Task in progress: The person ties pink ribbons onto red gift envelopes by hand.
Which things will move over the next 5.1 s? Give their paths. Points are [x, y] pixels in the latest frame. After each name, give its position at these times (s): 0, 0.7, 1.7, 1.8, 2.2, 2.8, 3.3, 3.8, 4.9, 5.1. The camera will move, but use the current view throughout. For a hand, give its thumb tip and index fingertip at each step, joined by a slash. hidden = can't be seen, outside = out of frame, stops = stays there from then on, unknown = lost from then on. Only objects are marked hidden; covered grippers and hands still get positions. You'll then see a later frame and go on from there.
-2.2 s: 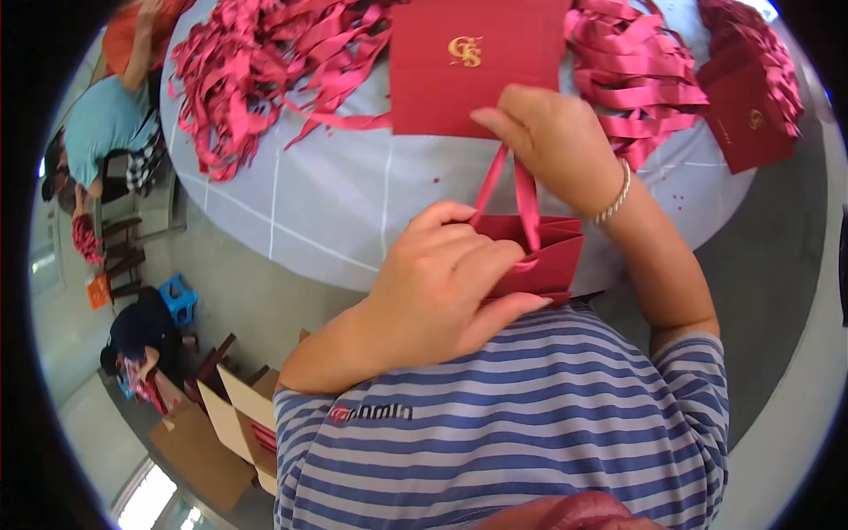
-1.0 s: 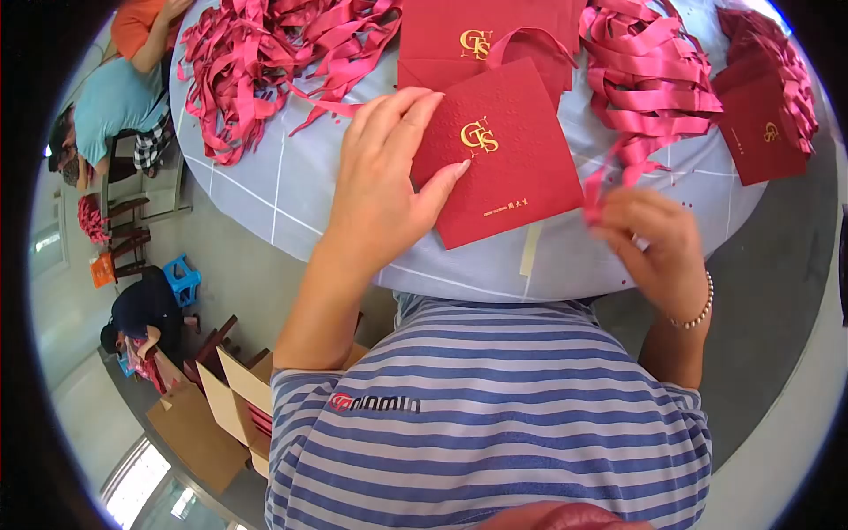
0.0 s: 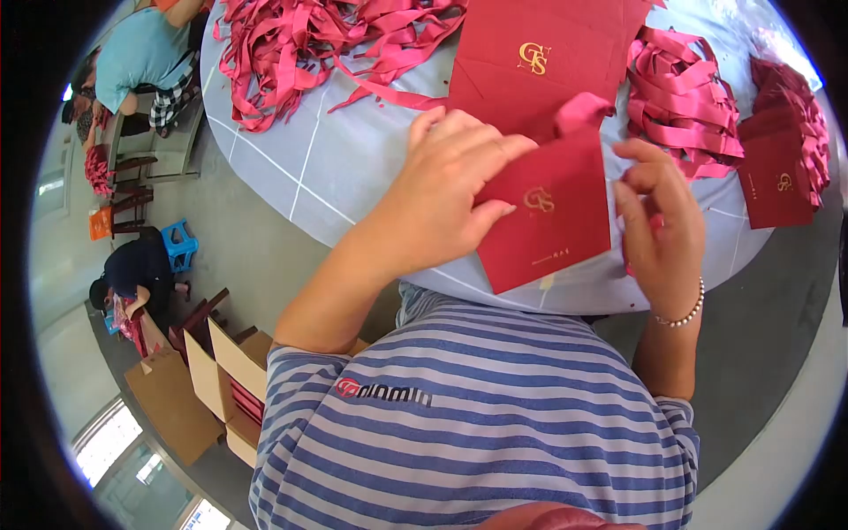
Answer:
red gift bag with gold logo: [541, 212] [547, 254] [536, 250] [536, 253] [533, 254] [529, 255] [526, 255] [530, 266] [550, 258] [547, 264]
pink satin ribbon: [578, 111] [595, 160] [496, 155] [493, 155] [492, 155] [495, 155] [493, 156] [491, 158] [507, 159] [488, 159]
pink satin ribbon: [641, 238] [632, 274] [639, 228] [639, 229] [634, 234] [632, 237] [629, 234] [637, 226] [584, 287] [567, 266]
left hand: [502, 206]/[533, 147] [508, 233]/[509, 197] [505, 225]/[511, 188] [506, 230]/[511, 191] [504, 227]/[511, 192] [501, 225]/[509, 192] [495, 220]/[507, 193] [502, 220]/[518, 199] [513, 230]/[526, 225] [506, 229]/[521, 218]
right hand: [616, 186]/[630, 185] [619, 170]/[626, 168] [542, 228]/[545, 214] [540, 225]/[543, 212] [535, 221]/[541, 215] [528, 217]/[534, 215] [525, 219]/[528, 215] [526, 217]/[527, 215] [530, 206]/[548, 209] [517, 173]/[527, 174]

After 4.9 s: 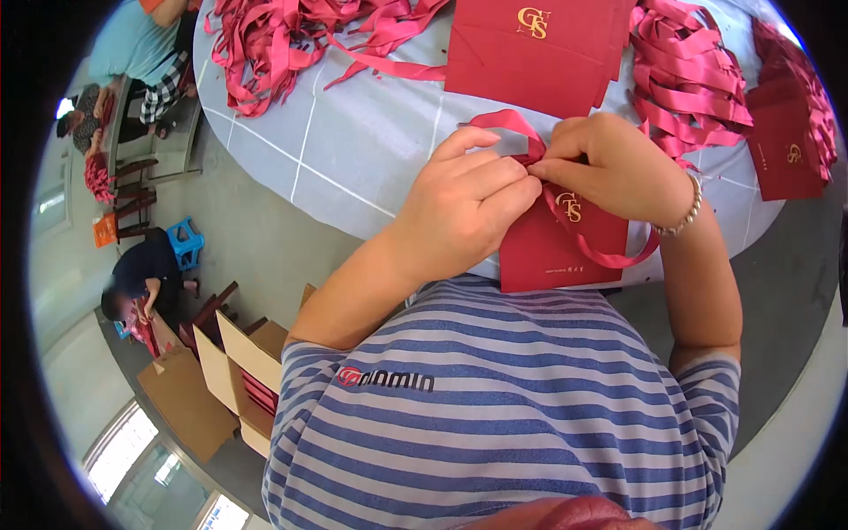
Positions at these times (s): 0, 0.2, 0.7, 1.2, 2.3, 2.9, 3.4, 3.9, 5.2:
red gift bag with gold logo: [562, 225] [559, 231] [546, 207] [556, 218] [554, 224] [552, 237] [550, 226] [573, 239] [549, 232]
pink satin ribbon: [511, 122] [491, 123] [593, 107] [604, 111] [595, 120] [594, 125] [592, 121] [467, 128] [481, 114]
pink satin ribbon: [599, 254] [580, 233] [569, 216] [581, 219] [572, 237] [569, 240] [572, 224] [595, 229] [558, 198]
left hand: [521, 197]/[534, 189] [514, 195]/[529, 183] [492, 143]/[488, 129] [565, 170]/[558, 134] [563, 178]/[553, 151] [560, 173]/[556, 162] [545, 170]/[545, 156] [556, 206]/[569, 198] [530, 175]/[561, 154]
right hand: [538, 171]/[557, 174] [522, 137]/[533, 138] [656, 166]/[661, 187] [633, 177]/[641, 182] [592, 185]/[597, 177] [580, 180]/[587, 175] [579, 185]/[585, 172] [592, 183]/[603, 171] [590, 161]/[577, 148]

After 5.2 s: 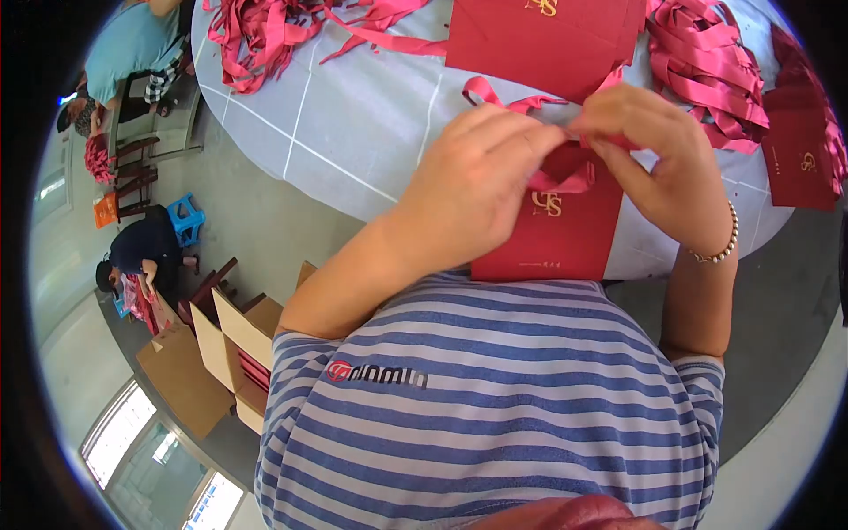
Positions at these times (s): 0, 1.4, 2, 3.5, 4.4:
red gift bag with gold logo: [550, 219] [545, 214] [580, 238] [644, 265] [813, 192]
pink satin ribbon: [482, 90] [605, 113] [507, 102] hidden hidden
pink satin ribbon: [562, 183] [549, 162] [608, 213] [659, 236] hidden
left hand: [532, 157]/[568, 136] [543, 178]/[558, 131] [565, 209]/[583, 183] [612, 254]/[640, 246] [658, 163]/[699, 133]
right hand: [598, 146]/[585, 131] [597, 171]/[613, 173] [569, 144]/[593, 145] [626, 187]/[616, 170] [818, 249]/[820, 239]

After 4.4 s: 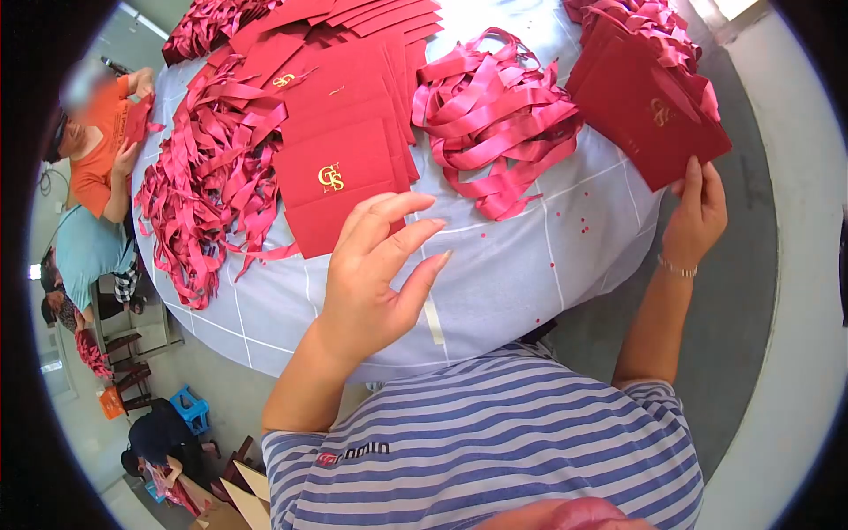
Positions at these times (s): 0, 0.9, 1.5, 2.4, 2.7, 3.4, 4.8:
red gift bag with gold logo: [657, 117] [629, 106] stops
red gift bag with gold logo: [339, 183] [351, 187] [382, 256] [407, 283] [406, 283] [403, 286] [408, 316]
pink satin ribbon: hidden hidden hidden hidden [513, 223] [484, 212] [420, 234]
left hand: [434, 262]/[438, 224] [359, 219]/[314, 144] [369, 277]/[328, 212] [381, 281]/[344, 255] [382, 280]/[345, 257] [371, 287]/[343, 255] [367, 299]/[357, 278]
right hand: [692, 162]/[690, 150] [543, 168]/[543, 159] [492, 194]/[497, 177] [566, 137]/[568, 133] [509, 253]/[519, 230] [480, 188]/[474, 177] [379, 285]/[381, 284]

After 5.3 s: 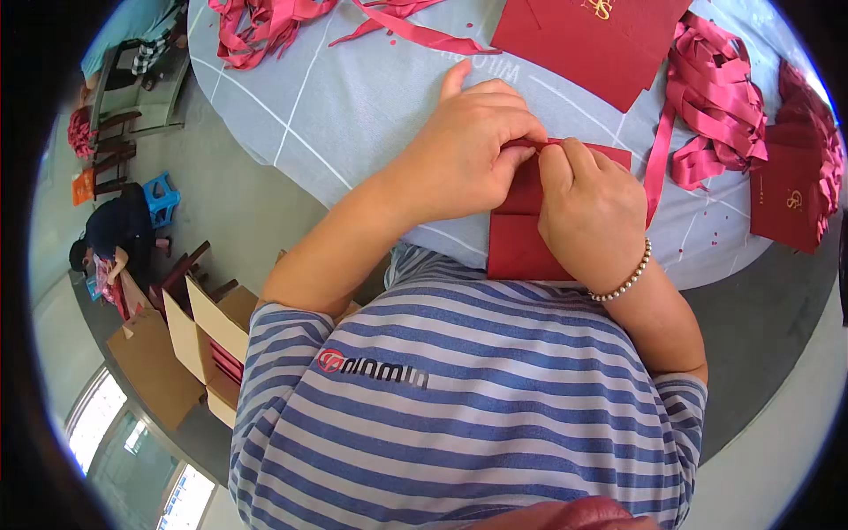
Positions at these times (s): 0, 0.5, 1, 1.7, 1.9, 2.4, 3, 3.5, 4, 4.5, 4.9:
red gift bag with gold logo: [541, 215] [540, 221] [567, 233] [573, 231] [578, 236] [580, 234] [578, 230] [561, 201] [548, 203] [547, 211] [547, 218]
pink satin ribbon: [656, 172] [657, 163] [639, 172] [609, 188] [601, 210] [614, 234] [573, 187] [597, 179] [620, 237] [646, 194] [596, 225]
left hand: [515, 157]/[534, 146] [526, 152]/[537, 150] [535, 190]/[564, 171] [542, 192]/[564, 182] [551, 194]/[566, 198] [544, 192]/[556, 189] [537, 192]/[561, 165] [550, 126]/[565, 98] [568, 147]/[571, 128] [568, 162]/[567, 143] [569, 177]/[563, 155]
right hand: [545, 178]/[550, 173] [550, 164]/[560, 165] [574, 192]/[594, 180] [580, 199]/[589, 189] [583, 176]/[586, 174] [572, 180]/[575, 179] [591, 73]/[584, 72] [631, 216]/[645, 192] [669, 307]/[662, 291] [735, 218]/[733, 192] [616, 204]/[616, 182]

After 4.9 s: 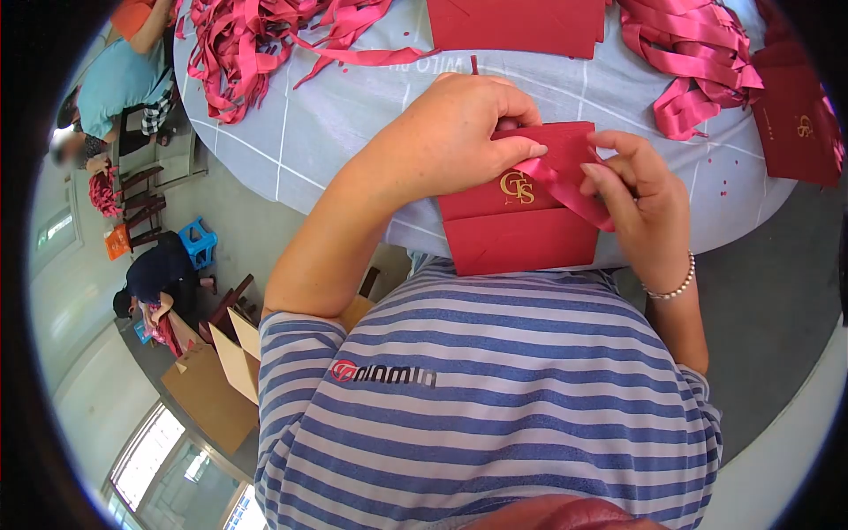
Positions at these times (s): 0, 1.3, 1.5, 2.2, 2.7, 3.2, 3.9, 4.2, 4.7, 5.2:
red gift bag with gold logo: [518, 199] [519, 209] [520, 209] [525, 214] [535, 219] [542, 223] [561, 220] [562, 221] [547, 220] [421, 129]
pink satin ribbon: [570, 196] [557, 206] [556, 205] [553, 204] [575, 202] [571, 210] [552, 128] [566, 135] [547, 128] [439, 58]
left hand: [531, 153]/[521, 132] [531, 155]/[523, 136] [530, 155]/[522, 137] [523, 158]/[520, 140] [516, 208]/[523, 149] [524, 211]/[526, 173] [533, 213]/[534, 184] [536, 211]/[540, 185] [478, 189]/[483, 167] [296, 68]/[298, 48]
right hand: [587, 170]/[582, 146] [570, 159]/[571, 151] [565, 153]/[566, 146] [556, 158]/[570, 154] [564, 134]/[576, 120] [546, 160]/[573, 152] [494, 54]/[492, 79] [491, 42]/[506, 55] [713, 41]/[700, 24] [699, 139]/[706, 129]

